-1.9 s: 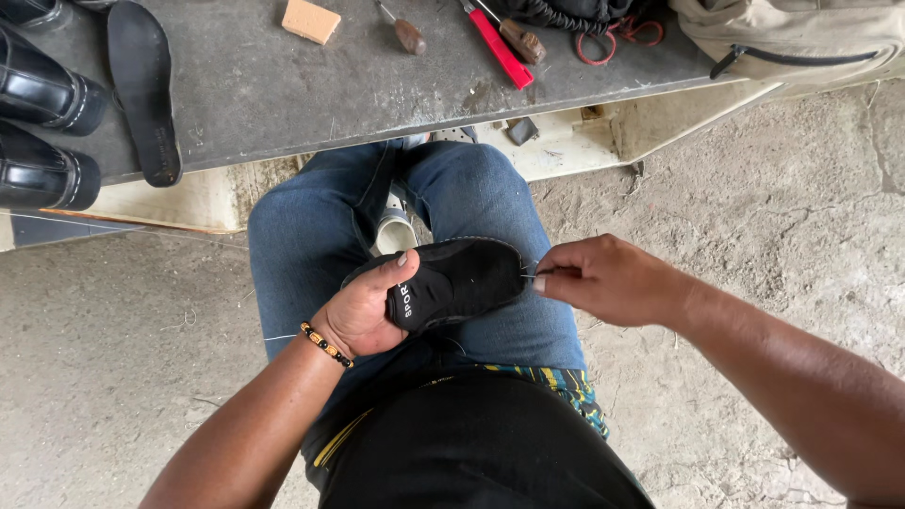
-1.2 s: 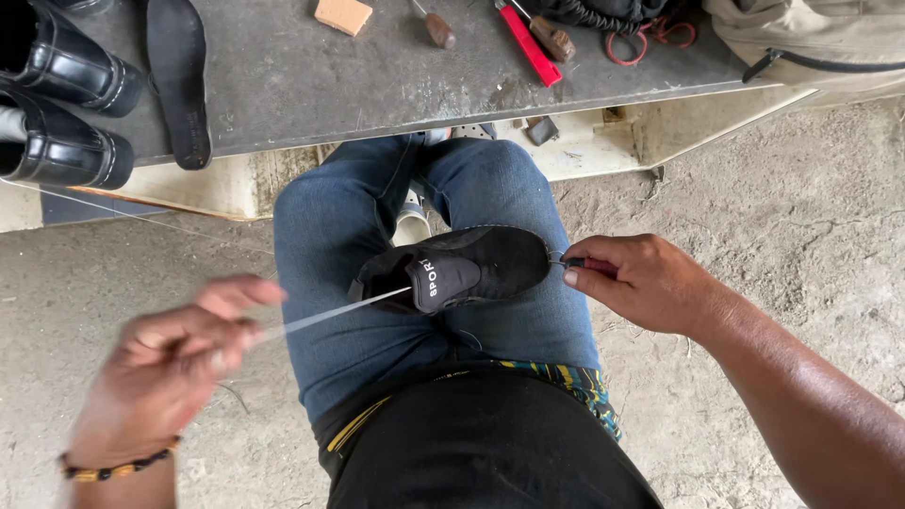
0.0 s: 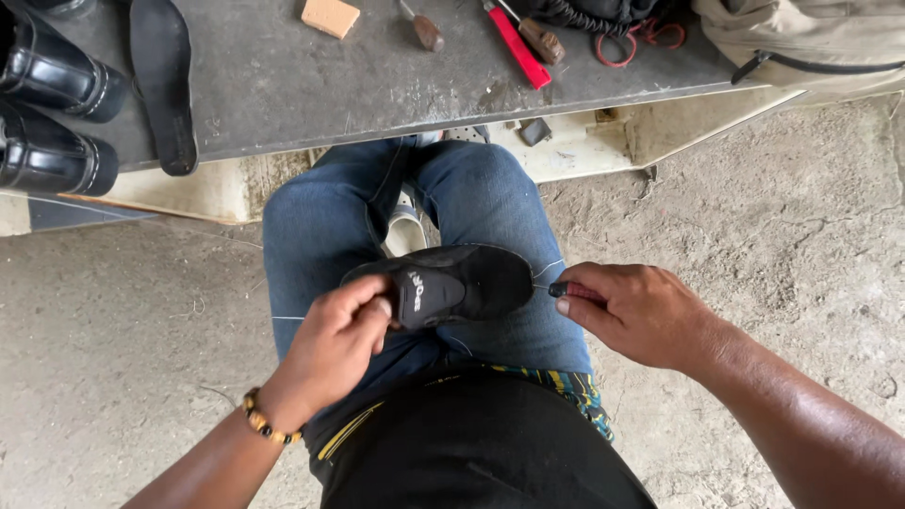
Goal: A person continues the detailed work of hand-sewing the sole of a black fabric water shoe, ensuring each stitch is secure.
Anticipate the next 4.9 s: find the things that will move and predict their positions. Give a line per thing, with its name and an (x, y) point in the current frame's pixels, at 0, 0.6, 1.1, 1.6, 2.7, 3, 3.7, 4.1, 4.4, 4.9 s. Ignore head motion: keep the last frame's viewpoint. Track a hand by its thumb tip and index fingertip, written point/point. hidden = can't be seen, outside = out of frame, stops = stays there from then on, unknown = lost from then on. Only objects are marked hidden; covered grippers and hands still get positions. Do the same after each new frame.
black fabric water shoe: (450, 286) (444, 277) (447, 280) (447, 280) (455, 292) (457, 293) (464, 291) (467, 296) stops
white sewing thread: (288, 318) (311, 322) (334, 311) (363, 317) (297, 314) (292, 313) (295, 306) (296, 311) stops
left hand: (387, 304)/(409, 282) (449, 354)/(444, 275) (294, 320)/(296, 307) (340, 337)/(334, 309) (426, 302)/(448, 287) (444, 294)/(454, 292) (449, 289)/(449, 287) (405, 295)/(406, 292) (412, 313)/(414, 310) (417, 327)/(422, 321)
right hand: (565, 300)/(563, 281) (567, 294)/(570, 282) (576, 294)/(574, 286) (574, 293)/(571, 286) (562, 292)/(561, 282) (565, 301)/(564, 282) (559, 299)/(579, 305) (557, 303)/(584, 306) (557, 305)/(572, 304) (557, 307)/(566, 299)

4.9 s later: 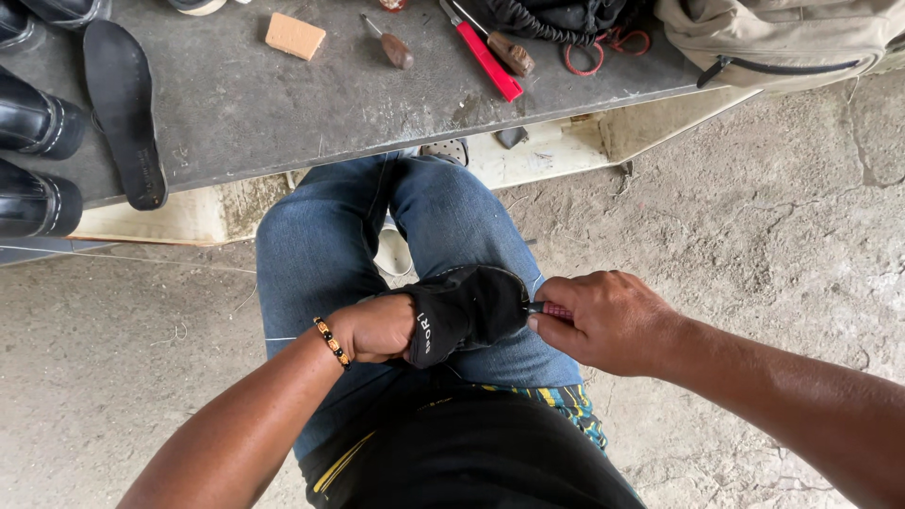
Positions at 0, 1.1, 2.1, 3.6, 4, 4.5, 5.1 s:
black fabric water shoe: (455, 312) (447, 310) (452, 301) (443, 296) stops
red and black stitching awl: (550, 310) (546, 308) (582, 290) (558, 277) (546, 282) (573, 284) (575, 281)
white sewing thread: (281, 338) (276, 337) (288, 344) (287, 337) (302, 301) (331, 307) (341, 307)
left hand: (402, 343)/(407, 337) (431, 327)/(442, 315) (442, 315)/(436, 321) (407, 321)/(421, 313) (220, 307)/(203, 333) (321, 318)/(309, 288) (344, 321)/(337, 292)
right hand: (539, 318)/(548, 308) (539, 317)/(546, 306) (534, 300)/(590, 295) (529, 294)/(551, 272) (515, 290)/(541, 276) (553, 286)/(547, 269) (553, 286)/(548, 271)

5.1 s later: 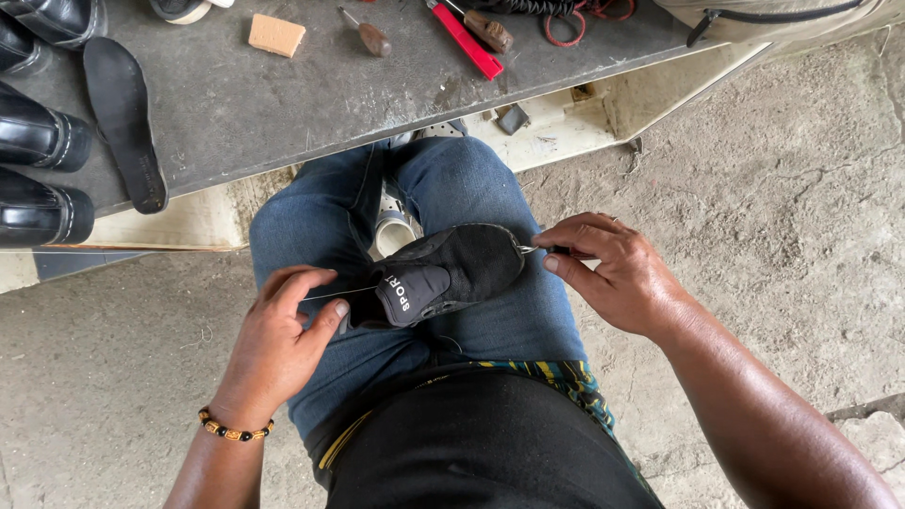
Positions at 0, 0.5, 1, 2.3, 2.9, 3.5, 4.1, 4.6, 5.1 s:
black fabric water shoe: (436, 277) (434, 276) (425, 273) (425, 275) (457, 252) (475, 253) stops
red and black stitching awl: (566, 252) (574, 257) outside (534, 247) (565, 257) (559, 273) (554, 269) (553, 262) (548, 262)
white sewing thread: (339, 293) (349, 299) (625, 176) (344, 294) (304, 272) (314, 269) stops
left hand: (342, 305)/(334, 278) (366, 303)/(355, 270) (344, 303)/(350, 279) (320, 308)/(283, 344) (476, 287)/(442, 259) (501, 267)/(471, 248) stops
right hand: (544, 257)/(538, 243) (561, 258)/(551, 251) (891, 131)/outside (499, 252)/(535, 250) (554, 261)/(542, 245) (540, 273)/(522, 244) (536, 270)/(512, 243) (540, 263)/(513, 242) (544, 259)/(516, 244)

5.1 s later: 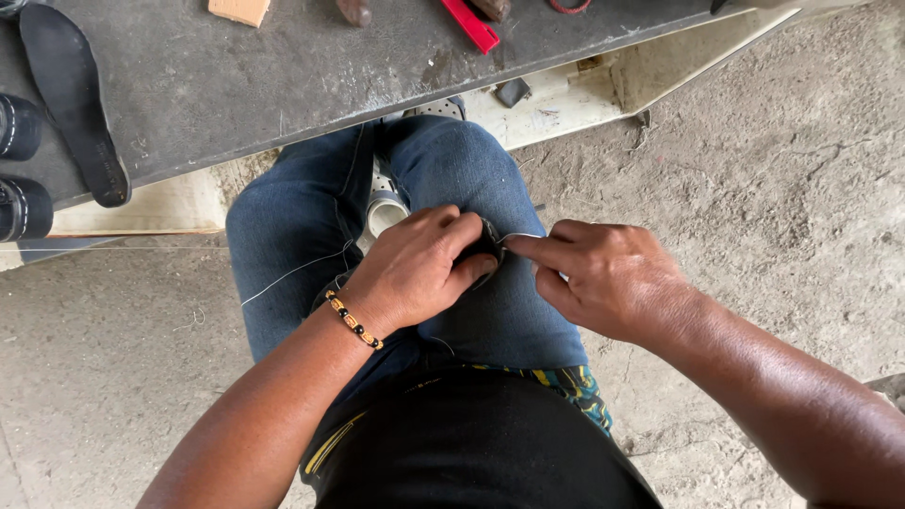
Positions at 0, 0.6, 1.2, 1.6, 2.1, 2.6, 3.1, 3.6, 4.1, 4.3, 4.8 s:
black fabric water shoe: (474, 247) (414, 278) (412, 280) (430, 276) (444, 288) (439, 287) (437, 282) (397, 319) (435, 287) (426, 294) (428, 305)
red and black stitching awl: (544, 264) (527, 261) (516, 254) (565, 256) (571, 255) (567, 252) (565, 257) (569, 255) (569, 271) (565, 273) (564, 279)
white sewing thread: (293, 271) (293, 271) (293, 271) (293, 271) (283, 277) (247, 325) (253, 327) (333, 406) (275, 329) (265, 339) (254, 360)
left hand: (493, 264)/(467, 250) (493, 265)/(483, 250) (495, 268)/(488, 252) (371, 295)/(391, 236) (393, 283)/(391, 276) (369, 332)/(388, 325) (378, 359)/(372, 295) (248, 484)/(259, 477) (391, 317)/(387, 335) (384, 329)/(380, 349) (412, 338)/(414, 374)
right hand: (540, 261)/(510, 244) (528, 262)/(511, 254) (516, 262)/(528, 263) (549, 272)/(547, 247) (558, 266)/(553, 247) (553, 269)/(549, 250) (551, 269)/(546, 250) (555, 271)/(552, 255) (555, 281)/(547, 262) stops

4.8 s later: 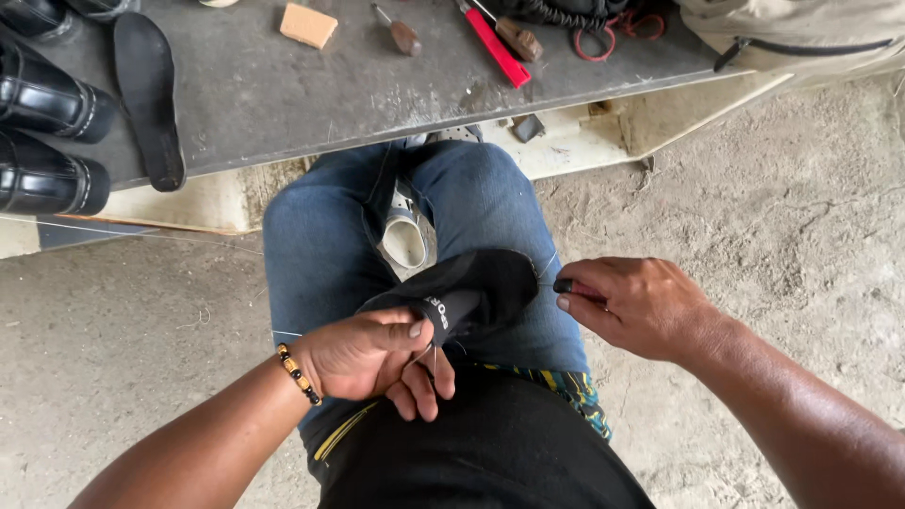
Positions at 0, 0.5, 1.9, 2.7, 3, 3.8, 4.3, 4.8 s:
red and black stitching awl: (575, 288) (574, 292) (557, 291) (553, 292) (550, 289) (553, 291) (558, 276) (565, 274)
white sewing thread: (287, 334) (296, 347) (303, 345) (302, 346) (301, 348) (303, 347) (376, 336) (341, 394)
left hand: (434, 327)/(432, 363) (429, 327)/(446, 350) (454, 361)/(445, 375) (454, 368)/(442, 371) (451, 368)/(434, 373) (460, 371)/(420, 375) (382, 353)/(390, 321) (255, 462)/(258, 456)
right hand: (569, 295)/(562, 276) (567, 294)/(562, 276) (549, 298)/(578, 298) (543, 296)/(574, 294) (541, 293)/(572, 296) (541, 296)/(575, 294) (551, 283)/(556, 265) (552, 286)/(557, 269)

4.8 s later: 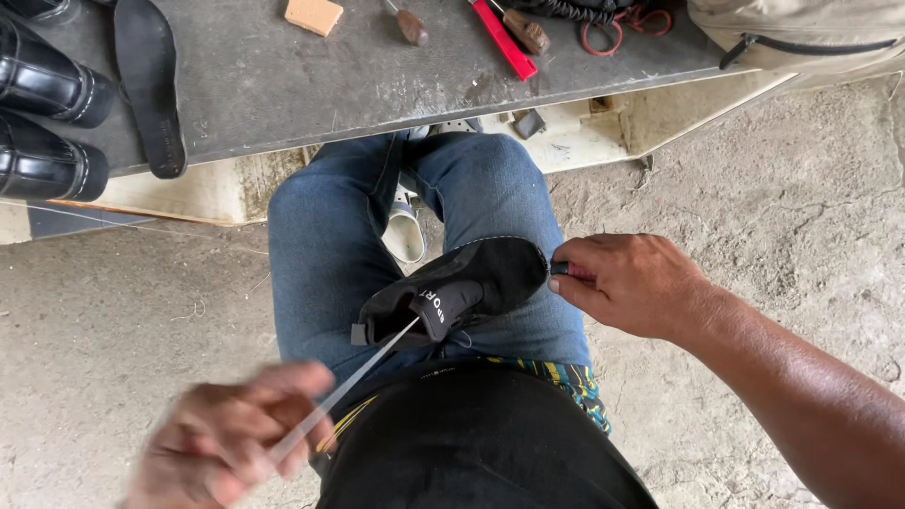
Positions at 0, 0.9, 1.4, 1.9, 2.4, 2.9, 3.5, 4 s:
red and black stitching awl: (568, 269) (563, 281) (564, 285) (558, 286) (556, 285) (558, 274) (585, 270) (584, 266)
white sewing thread: (346, 385) (289, 359) (295, 360) (294, 361) (294, 360) (297, 358) (314, 349) (311, 350)
left hand: (263, 452)/(266, 445) (448, 305)/(446, 345) (458, 332)/(440, 357) (461, 344)/(439, 363) (463, 346)/(439, 362) (421, 343)/(424, 345) (427, 335)/(432, 337) (431, 334)/(433, 332)
right hand: (555, 281)/(560, 263) (556, 284)/(563, 281) (556, 290)/(577, 287) (549, 291)/(577, 290) (549, 290)/(578, 291) (549, 277)/(573, 268) (540, 274)/(602, 276) (544, 273)/(594, 270)

